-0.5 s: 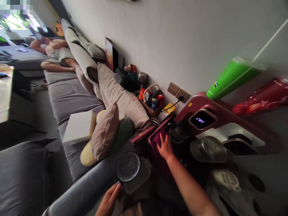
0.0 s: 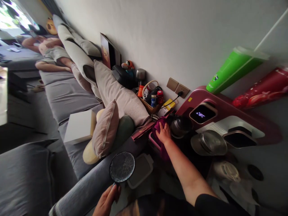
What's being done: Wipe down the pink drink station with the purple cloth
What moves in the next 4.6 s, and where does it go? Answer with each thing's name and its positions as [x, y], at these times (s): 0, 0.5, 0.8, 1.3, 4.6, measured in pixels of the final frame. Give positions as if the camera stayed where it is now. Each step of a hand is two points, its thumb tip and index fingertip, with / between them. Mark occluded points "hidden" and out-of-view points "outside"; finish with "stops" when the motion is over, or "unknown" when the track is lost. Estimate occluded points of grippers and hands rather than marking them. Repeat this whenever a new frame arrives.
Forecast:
purple cloth: [161, 131] [160, 140] [191, 171] [166, 145] [170, 145]
blue mug with clear patterned lid: [122, 167] [138, 156] [146, 150] [146, 154] [136, 154]
right hand: [156, 132]/[160, 123] [162, 156]/[161, 140] [191, 187]/[188, 170] [169, 157]/[167, 144] [173, 158]/[170, 146]

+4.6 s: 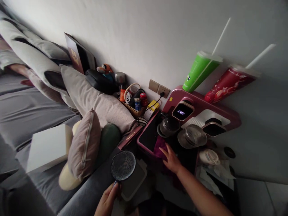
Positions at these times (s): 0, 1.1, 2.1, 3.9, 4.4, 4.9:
purple cloth: [160, 147] [181, 156] [179, 155] hidden [167, 149] [166, 150]
blue mug with clear patterned lid: [123, 166] hidden [151, 135] stops
glass kettle with black lid: [168, 127] [168, 127] [168, 127] [167, 118] stops
right hand: [164, 159]/[160, 148] [183, 169]/[180, 156] [182, 170]/[179, 155] unknown

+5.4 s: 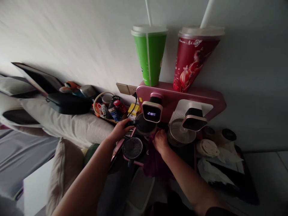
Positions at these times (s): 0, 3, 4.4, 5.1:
purple cloth: [154, 161] hidden [175, 173] [183, 187]
lidded steel pot with red handle: [182, 133] [180, 134] [168, 153] [159, 162]
left hand: [135, 126]/[132, 125] [209, 159]/[199, 152] [173, 177]/[167, 182] [162, 192]/[160, 191]

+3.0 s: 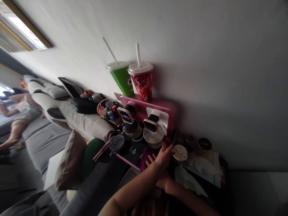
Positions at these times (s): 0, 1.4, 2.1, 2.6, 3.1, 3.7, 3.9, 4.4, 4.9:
purple cloth: hidden [144, 169] [117, 163] [109, 155] [136, 160] [115, 152] [131, 147] [144, 173] [149, 151]
lidded steel pot with red handle: [154, 137] [133, 149] [125, 156] [126, 155] [128, 154] [129, 158] [129, 154] stops
left hand: [167, 160]/[165, 153] [126, 163]/[125, 168] [118, 173]/[121, 176] unknown

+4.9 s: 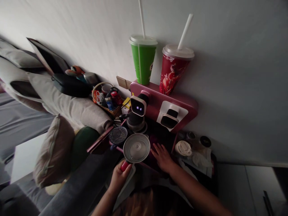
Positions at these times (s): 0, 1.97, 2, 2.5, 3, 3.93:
purple cloth: [154, 146] [160, 157] [161, 157] [155, 147] [158, 141] hidden
lidded steel pot with red handle: [136, 148] [132, 154] stops
left hand: [133, 164]/[131, 167] [127, 170]/[126, 173] [127, 169]/[126, 173] [130, 169]/[128, 172] stops
right hand: [159, 158]/[150, 150] [163, 146]/[155, 136] [163, 146]/[155, 136] [155, 153]/[151, 149] [160, 146]/[154, 141] unknown

